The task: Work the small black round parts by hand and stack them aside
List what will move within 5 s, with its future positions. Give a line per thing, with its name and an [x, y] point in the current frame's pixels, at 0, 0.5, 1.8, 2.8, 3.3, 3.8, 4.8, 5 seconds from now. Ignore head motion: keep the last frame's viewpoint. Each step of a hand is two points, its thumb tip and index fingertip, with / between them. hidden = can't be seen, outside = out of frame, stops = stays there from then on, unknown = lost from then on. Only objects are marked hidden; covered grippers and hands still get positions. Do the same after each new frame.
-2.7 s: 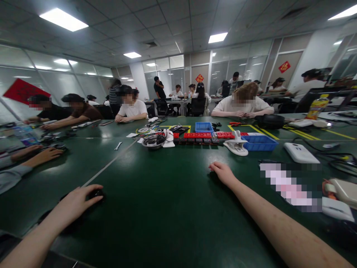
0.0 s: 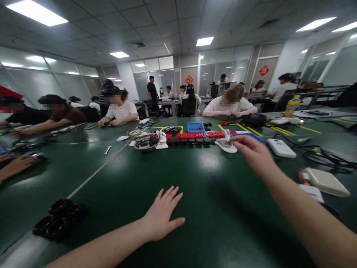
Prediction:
black round plastic part: [330, 211] [311, 210] [189, 178] stops
black round plastic part: [79, 211] [79, 211] [79, 211] [79, 211] [79, 210] [91, 192] [96, 185] [96, 185]
left hand: [185, 220]/[185, 195] [204, 201]/[200, 180] [190, 187]/[188, 175] [95, 186]/[102, 177] [74, 211]/[89, 198] [89, 195]/[98, 187] [192, 188]/[187, 174] [192, 185]/[191, 175]
right hand: [233, 142]/[228, 142] [301, 209]/[301, 202] [186, 180]/[187, 164] [185, 178]/[186, 173] [184, 178]/[185, 173] [184, 178]/[185, 173] [186, 178]/[185, 172] [189, 177]/[184, 171]

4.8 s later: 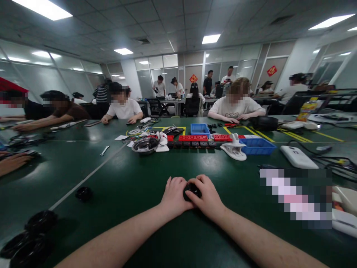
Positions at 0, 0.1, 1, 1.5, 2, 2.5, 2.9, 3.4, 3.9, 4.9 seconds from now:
left hand: [195, 204]/[189, 186] [196, 200]/[194, 187] [199, 213]/[198, 186] [198, 210]/[200, 191] [193, 211]/[200, 196] [199, 211]/[198, 184] [198, 206]/[195, 190] [194, 206]/[197, 194] [197, 214]/[201, 186] [195, 208]/[196, 198]
right hand: [188, 192]/[188, 184] [192, 191]/[187, 183] [191, 195]/[192, 180] [190, 197]/[194, 190] [196, 203]/[190, 212] [192, 193]/[191, 179] [191, 193]/[193, 187] [197, 198]/[189, 201] [188, 200]/[189, 186] [196, 200]/[190, 204]

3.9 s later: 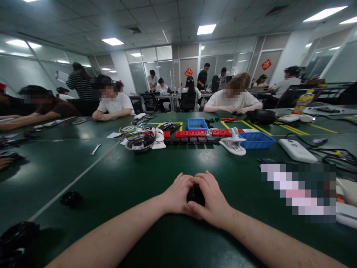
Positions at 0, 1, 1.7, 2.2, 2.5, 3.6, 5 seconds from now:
black round plastic part: [196, 196] [188, 195] [196, 192] [196, 194] [192, 198] [195, 194] [196, 193]
left hand: [199, 215]/[201, 185] [196, 209]/[196, 197] [202, 219]/[199, 185] [199, 210]/[196, 192] [194, 209]/[199, 194] [201, 211]/[199, 191] [203, 215]/[199, 187]
right hand: [189, 202]/[189, 186] [198, 201]/[191, 206] [188, 196]/[194, 185] [190, 195]/[193, 191] [195, 200]/[185, 196] [189, 196]/[193, 191] [190, 193]/[194, 187]

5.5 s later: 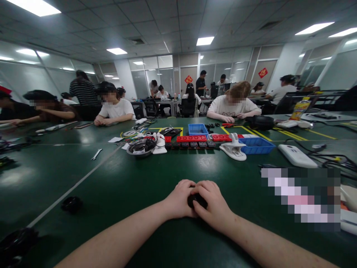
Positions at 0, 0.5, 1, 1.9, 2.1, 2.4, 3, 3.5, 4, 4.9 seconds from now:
left hand: [199, 216]/[201, 196] [198, 218]/[203, 200] [206, 220]/[200, 194] [199, 220]/[203, 200] [201, 222]/[206, 194] [208, 227]/[202, 190] [201, 217]/[201, 199] [198, 217]/[200, 206] [209, 227]/[204, 191] [198, 215]/[203, 200]
right hand: [197, 201]/[193, 197] [202, 211]/[194, 217] [192, 198]/[198, 192] [203, 210]/[199, 220] [202, 207]/[195, 207] [192, 200]/[198, 193] [197, 202]/[195, 199] [203, 213]/[196, 221] [191, 201]/[197, 193] [200, 211]/[190, 208]

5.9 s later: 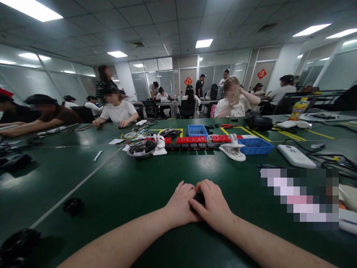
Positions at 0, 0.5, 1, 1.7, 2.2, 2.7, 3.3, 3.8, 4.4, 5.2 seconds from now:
black round plastic part: [199, 199] [197, 205] [195, 208] [197, 201] [192, 205] [197, 205] [197, 202] [191, 205] [197, 202] [195, 205]
right hand: [192, 200]/[196, 194] [199, 207]/[193, 204] [200, 212]/[192, 212] [193, 203]/[196, 200] [201, 216]/[197, 224] [192, 212]/[191, 198] [194, 204]/[196, 199] [200, 218]/[194, 221] [190, 207]/[193, 196] [198, 209]/[190, 205]

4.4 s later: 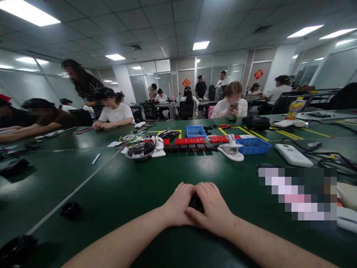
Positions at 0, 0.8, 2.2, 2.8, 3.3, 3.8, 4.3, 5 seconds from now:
black round plastic part: [196, 203] [194, 206] [196, 204] [191, 214] [199, 211] [197, 212] [190, 216] [198, 212]
left hand: [203, 228]/[201, 193] [195, 218]/[199, 201] [199, 218]/[194, 201] [197, 225]/[201, 208] [201, 227]/[197, 197] [201, 227]/[200, 208] [197, 230]/[201, 215] [205, 232]/[200, 206]
right hand: [188, 208]/[192, 197] [196, 210]/[189, 206] [191, 206]/[193, 198] [200, 227]/[196, 234] [191, 217]/[193, 194] [192, 214]/[194, 207] [202, 228]/[197, 238] [191, 214]/[196, 206]

